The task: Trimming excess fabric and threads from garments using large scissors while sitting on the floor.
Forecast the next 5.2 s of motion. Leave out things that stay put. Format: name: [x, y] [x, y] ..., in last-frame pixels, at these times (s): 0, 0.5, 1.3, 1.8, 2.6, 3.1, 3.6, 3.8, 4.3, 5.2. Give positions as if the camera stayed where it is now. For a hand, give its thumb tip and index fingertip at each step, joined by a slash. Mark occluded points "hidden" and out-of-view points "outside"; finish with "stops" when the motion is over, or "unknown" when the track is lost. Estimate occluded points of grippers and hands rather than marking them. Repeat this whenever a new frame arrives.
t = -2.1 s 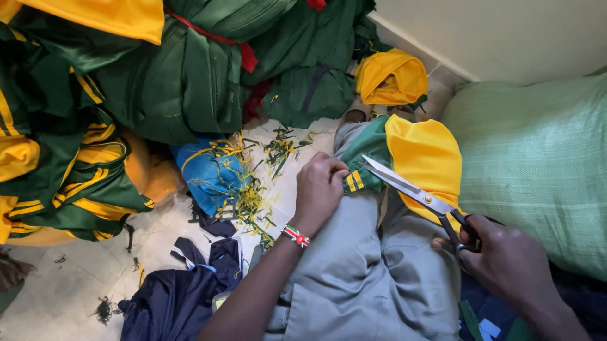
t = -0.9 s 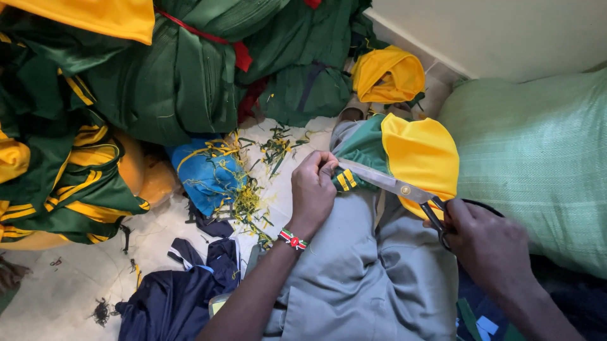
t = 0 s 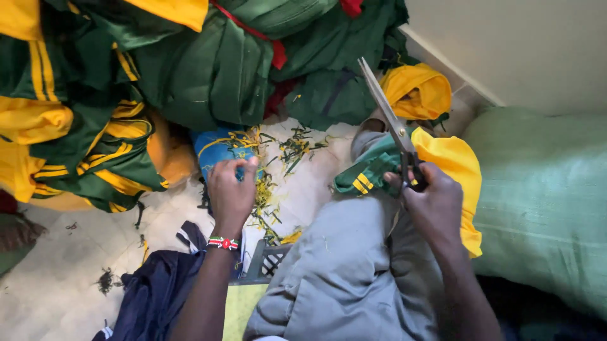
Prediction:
large black-handled scissors: [398, 133] [435, 150] [450, 166] [433, 161] [445, 163] [446, 163] [414, 224] [408, 219] [404, 218] [403, 214]
green and yellow garment with striped cuff: [429, 166] [423, 169] [428, 172] [420, 159] [413, 168] [411, 165] [416, 174] stops
left hand: [254, 160]/[251, 168] [367, 184]/[369, 196] [368, 192]/[374, 210] [348, 135]/[349, 128] [348, 159]/[343, 177] [365, 183]/[355, 149] [364, 196]/[367, 155] [366, 199]/[370, 164] [368, 203]/[370, 168] [374, 206]/[373, 157]
right hand: [387, 181]/[408, 183] [397, 211]/[416, 210] [399, 224]/[415, 220] [391, 215]/[405, 205] [425, 206]/[437, 210] [430, 212]/[445, 213] [408, 291]/[439, 281] [400, 288]/[433, 273] [391, 292]/[427, 272] [389, 283]/[427, 267]

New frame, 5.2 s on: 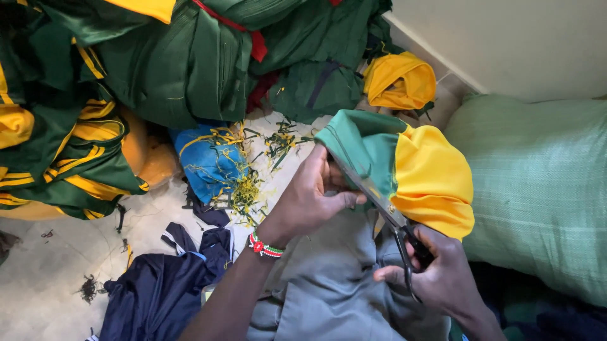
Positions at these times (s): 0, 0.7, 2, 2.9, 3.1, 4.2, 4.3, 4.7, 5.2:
large black-handled scissors: [390, 210] [395, 210] [392, 208] [408, 219] [411, 220] [410, 209] [412, 210] [418, 217] [418, 212]
green and yellow garment with striped cuff: [403, 166] [407, 170] [408, 169] [417, 173] [415, 172] [418, 167] [419, 168] stops
left hand: [360, 204]/[358, 153] [356, 180]/[358, 150] [364, 202]/[363, 163] [376, 200]/[387, 156] [372, 196]/[379, 153] [384, 200]/[383, 155] [385, 196]/[388, 153] [387, 196]/[391, 149] [391, 200]/[400, 161]
right hand: [376, 281]/[414, 263] [382, 280]/[421, 271] [380, 275]/[417, 265] [392, 289]/[427, 269] [396, 293]/[434, 274] [400, 273]/[441, 270] [402, 274]/[441, 272] [403, 286]/[440, 277] [406, 279]/[438, 277]

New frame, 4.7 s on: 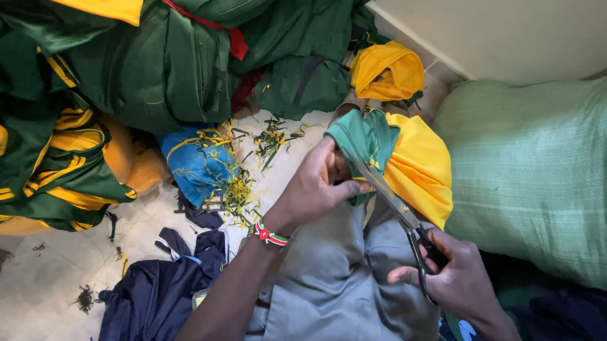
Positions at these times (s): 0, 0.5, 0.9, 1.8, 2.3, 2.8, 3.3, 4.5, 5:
left hand: [366, 192]/[368, 144] [370, 196]/[378, 155] [373, 190]/[382, 150] [367, 206]/[376, 157] [369, 181]/[373, 154] [369, 197]/[366, 142] [368, 191]/[364, 137] [373, 201]/[367, 133] [370, 199]/[364, 140]
right hand: [391, 280]/[427, 269] [393, 273]/[425, 269] [394, 282]/[431, 274] [391, 279]/[426, 274] [387, 272]/[426, 269] [387, 289]/[425, 278] [383, 284]/[419, 274] [381, 287]/[417, 271] [383, 262]/[416, 270]

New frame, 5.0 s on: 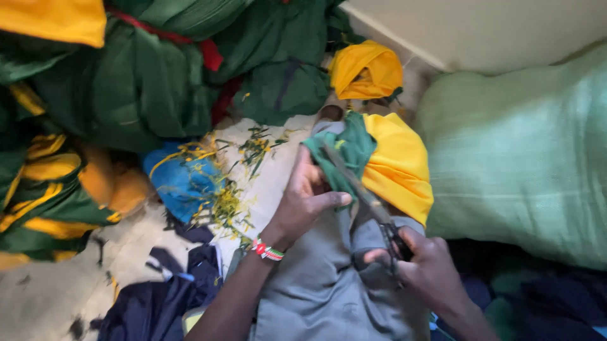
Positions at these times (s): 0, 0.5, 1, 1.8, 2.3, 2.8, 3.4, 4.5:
large black-handled scissors: [375, 207] [415, 126] [390, 129] [397, 140] [402, 145] [356, 160] [357, 156] [364, 150]
green and yellow garment with striped cuff: [375, 159] [374, 152] [371, 164] [371, 166] [367, 167] [384, 175] [384, 162] [381, 166]
left hand: [343, 200]/[332, 141] [326, 185]/[327, 166] [336, 180]/[328, 152] [327, 187]/[325, 151] [316, 193]/[315, 154] [290, 178]/[306, 167] [365, 182]/[379, 169] [336, 202]/[340, 191]
right hand: [366, 260]/[399, 263] [378, 180]/[392, 185] [357, 179]/[370, 186] [357, 182]/[371, 188] [368, 201]/[387, 200] [338, 196]/[353, 198] [341, 187]/[353, 188] [346, 187]/[360, 188]

